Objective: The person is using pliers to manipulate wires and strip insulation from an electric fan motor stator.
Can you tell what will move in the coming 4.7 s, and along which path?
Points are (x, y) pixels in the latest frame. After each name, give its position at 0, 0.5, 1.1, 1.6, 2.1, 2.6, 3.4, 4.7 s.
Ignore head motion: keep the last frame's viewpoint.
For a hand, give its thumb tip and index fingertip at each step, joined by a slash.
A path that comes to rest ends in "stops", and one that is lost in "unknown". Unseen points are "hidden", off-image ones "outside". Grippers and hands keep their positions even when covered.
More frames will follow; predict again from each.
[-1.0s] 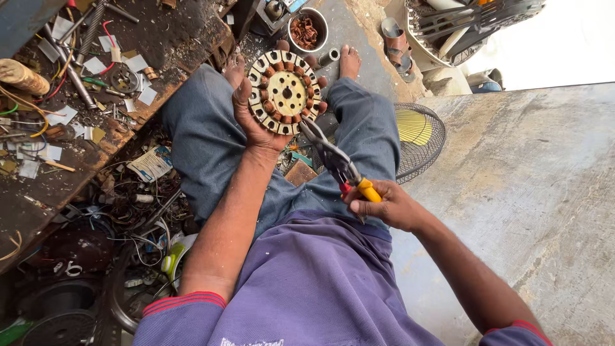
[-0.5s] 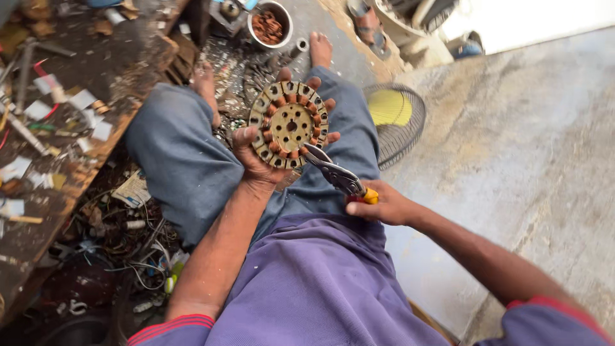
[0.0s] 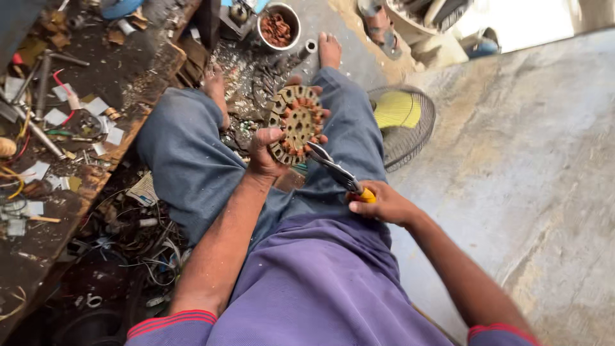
round fan motor stator with copper coils: (295, 125) (290, 125) (286, 121) (285, 124) (253, 111) (254, 110) (279, 116) (272, 117)
pliers with yellow and red handles: (341, 174) (339, 170) (338, 170) (350, 147) (362, 139) (335, 164) (328, 161) (322, 155)
left hand: (273, 131)/(296, 83) (269, 119)/(291, 82) (261, 122)/(285, 77) (252, 112)/(279, 88) (193, 102)/(250, 68) (203, 94)/(252, 66) (245, 105)/(283, 75) (240, 112)/(276, 79)
right hand: (348, 206)/(351, 200) (342, 198)/(350, 197) (350, 200)/(355, 198) (350, 163)/(362, 159) (364, 176)/(368, 172) (359, 203)/(351, 189) (339, 182)/(346, 174) (331, 172)/(342, 167)

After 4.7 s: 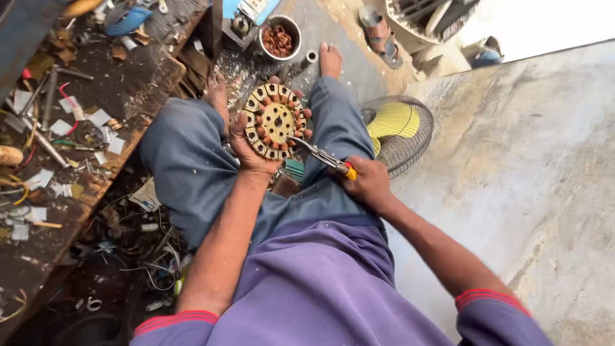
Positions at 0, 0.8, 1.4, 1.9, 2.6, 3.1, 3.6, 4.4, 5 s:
round fan motor stator with copper coils: (275, 121) (266, 142) (262, 128) (264, 131) (244, 121) (244, 122) (241, 125) (270, 126) (248, 115)
pliers with yellow and red handles: (326, 158) (332, 173) (327, 162) (327, 168) (352, 144) (356, 140) (332, 171) (331, 163) (367, 129)
left hand: (243, 117)/(278, 84) (213, 141)/(267, 90) (234, 123)/(255, 88) (217, 131)/(272, 84) (209, 111)/(233, 91) (193, 112)/(242, 87) (194, 121)/(236, 78) (224, 129)/(269, 79) (197, 105)/(244, 70)
right hand: (334, 174)/(346, 169) (349, 197)/(357, 181) (340, 175)/(354, 165) (340, 193)/(353, 180) (353, 169)/(372, 168) (359, 171)/(363, 173) (353, 210)/(351, 204) (342, 189)/(346, 180) (364, 173)/(375, 178)

